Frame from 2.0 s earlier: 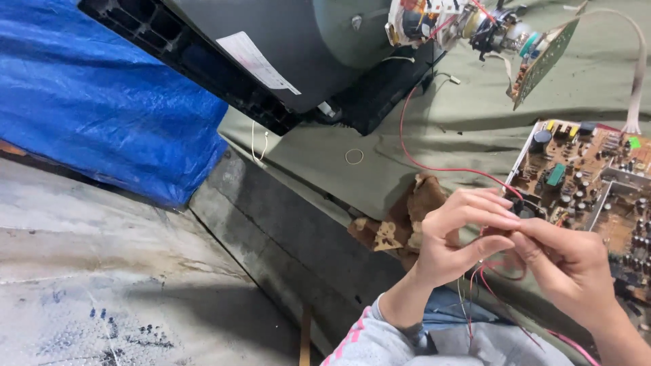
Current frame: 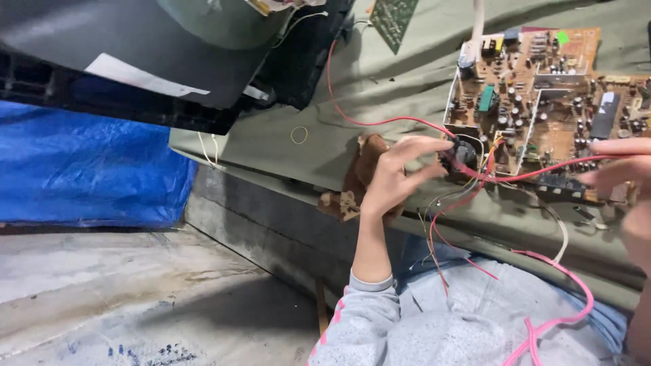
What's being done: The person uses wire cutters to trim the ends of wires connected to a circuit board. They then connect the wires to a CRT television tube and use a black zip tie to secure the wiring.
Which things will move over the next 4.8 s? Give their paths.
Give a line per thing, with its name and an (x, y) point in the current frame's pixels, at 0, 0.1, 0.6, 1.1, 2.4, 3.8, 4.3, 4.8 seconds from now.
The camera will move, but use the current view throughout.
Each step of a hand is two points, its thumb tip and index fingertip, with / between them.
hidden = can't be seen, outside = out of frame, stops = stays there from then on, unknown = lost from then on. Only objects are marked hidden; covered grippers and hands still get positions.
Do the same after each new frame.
short red wire: (529, 175) (497, 176) (384, 133) (395, 122) (349, 143) (449, 173) stops
bundle of thin multicolored wires: (448, 207) (448, 207) (437, 194) (489, 183) (520, 101) (468, 167) (462, 177) (459, 182)
left hand: (445, 167)/(448, 145) (453, 172)/(457, 148) (379, 119)/(363, 108) (407, 119)/(363, 101) (353, 132)/(349, 117) outside outside outside

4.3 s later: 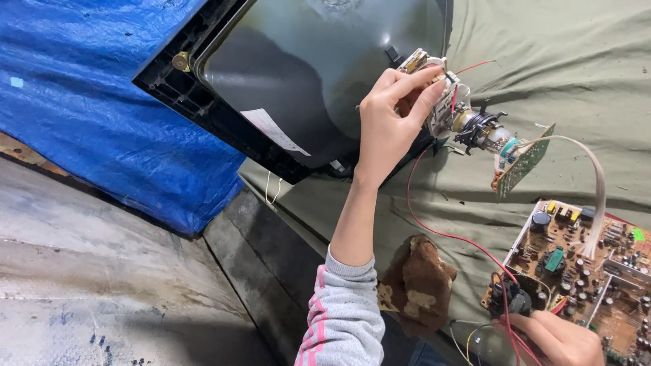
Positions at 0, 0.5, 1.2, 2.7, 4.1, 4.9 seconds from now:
left hand: (439, 86)/(440, 72) (443, 86)/(445, 69) (459, 98)/(458, 76) (446, 104)/(436, 73) (421, 135)/(411, 121) (444, 137)/(446, 118)
right hand: (508, 334)/(504, 321) (503, 333)/(501, 322) (502, 338)/(505, 326) (509, 326)/(495, 311) (460, 167)/(498, 109) (464, 176)/(506, 119)

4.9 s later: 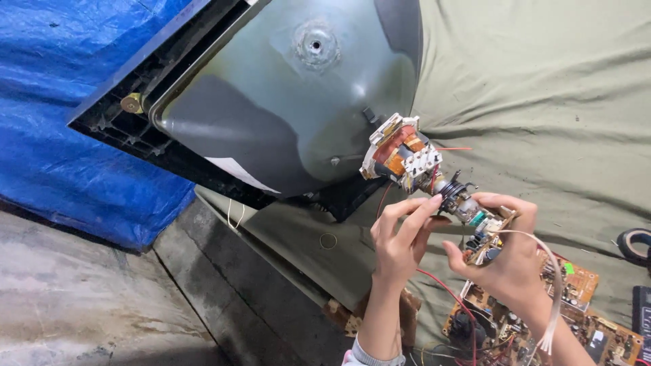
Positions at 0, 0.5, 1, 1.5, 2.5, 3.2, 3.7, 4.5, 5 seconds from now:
short white ribbon cable: hidden hidden hidden hidden hidden hidden hidden (461, 242) (480, 296)
left hand: (431, 212)/(436, 199) (423, 207)/(433, 196) (436, 210)/(436, 199) (433, 211)/(436, 200) (435, 236)/(425, 218) (427, 223)/(411, 200) (420, 218)/(419, 196) (450, 251)/(454, 241) (484, 283)/(494, 275)
right hand: (447, 245)/(488, 199) (446, 244)/(485, 198) (449, 240)/(482, 199) (449, 239)/(486, 194) (445, 244)/(479, 189) (441, 251)/(489, 200) (451, 249)/(494, 195) (483, 266)/(490, 255) (546, 302)/(549, 286)

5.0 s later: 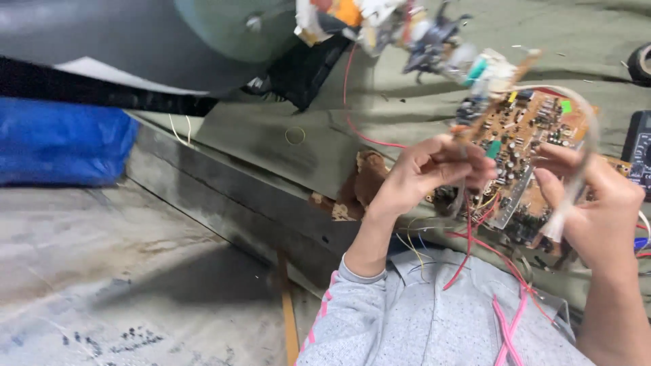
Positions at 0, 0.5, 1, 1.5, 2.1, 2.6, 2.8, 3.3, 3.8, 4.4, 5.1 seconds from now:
long white ribbon cable: (590, 122) (590, 122) (590, 122) (574, 119) (585, 116) (476, 128) (445, 135) (407, 143) (508, 139) (504, 122) (504, 122)
short white ribbon cable: (461, 183) (379, 121) (390, 152) (416, 162) (395, 162) (364, 153) (352, 151) (339, 159) (397, 167) (398, 121) (398, 121)
white ribbon cable with plug: (645, 224) (645, 224) (645, 224) (645, 224) (645, 224) (645, 224) (645, 224) (645, 224) (645, 224) outside (616, 254)
small black tubing sleeve: hidden hidden hidden hidden hidden (639, 249) (639, 249) (639, 249) outside outside (630, 345)
left hand: (465, 167)/(478, 156) (386, 128)/(387, 109) (423, 195)/(432, 165) (467, 230)/(482, 225) (533, 197)/(542, 206) (513, 170)/(498, 166) (502, 168)/(482, 160) (492, 170)/(470, 169) (649, 302)/(610, 281) (586, 290)/(580, 280) (550, 299)/(564, 285)
right hand: (535, 170)/(541, 151) (604, 189)/(605, 170) (571, 226)/(578, 220) (554, 202)/(559, 194) outside/(637, 177) unknown

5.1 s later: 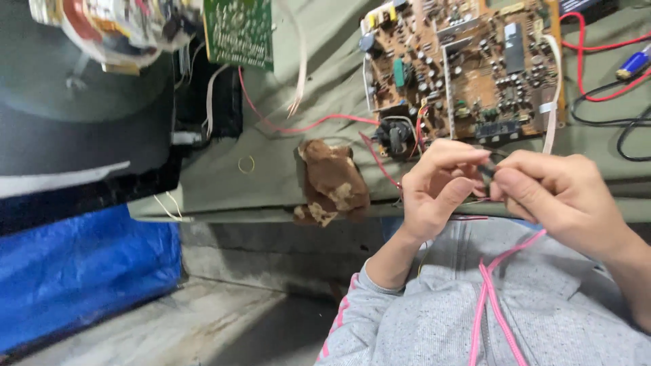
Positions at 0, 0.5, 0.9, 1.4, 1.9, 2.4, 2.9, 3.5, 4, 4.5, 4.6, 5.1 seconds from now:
white ribbon cable with plug: (557, 91) (563, 97) (561, 94) (560, 97) (580, 97) (600, 89) (623, 115) (617, 108) (602, 154) (550, 114) (550, 113) (549, 102)
small black tubing sleeve: (488, 169) (537, 145) (521, 127) (520, 118) (509, 124) (499, 110) (501, 122) (499, 135) (480, 158) (488, 146) (489, 147) (494, 156)
left hand: (473, 179)/(481, 155) (511, 165)/(522, 149) (502, 159)/(496, 131) (501, 162)/(508, 151) (492, 164)/(496, 155) (474, 163)/(491, 168) (502, 200)/(492, 179) (495, 190)/(497, 181) (489, 197)/(495, 191) (504, 192)/(497, 165) (501, 189)/(488, 160) (476, 183)/(482, 147)
right hand: (501, 177)/(498, 202) (536, 168)/(551, 193) (521, 164)/(525, 193) (524, 164)/(522, 194) (511, 173)/(506, 180) (513, 167)/(501, 166) (537, 189)/(520, 169) (517, 192)/(515, 180) (533, 206)/(507, 180) (519, 183)/(504, 190) (518, 185)/(503, 192) (512, 186)/(498, 198)

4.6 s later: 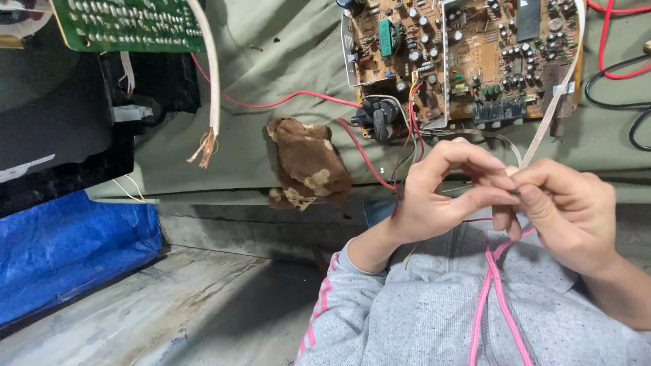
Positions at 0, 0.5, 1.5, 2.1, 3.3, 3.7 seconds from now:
white ribbon cable with plug: (561, 89) (566, 75) (648, 66) (618, 84) (555, 124) (532, 124)
small black tubing sleeve: (514, 190) (510, 195) (535, 180) (538, 160) (461, 140) (426, 124)
left hand: (504, 200)/(492, 164) (477, 200)/(486, 150) (530, 190)/(550, 141) (512, 170)/(526, 179) (445, 157)/(471, 134) (425, 136)/(446, 118)
right hand: (522, 190)/(502, 194) (516, 193)/(496, 204) (547, 178)/(535, 166) (614, 144)/(614, 141) unknown

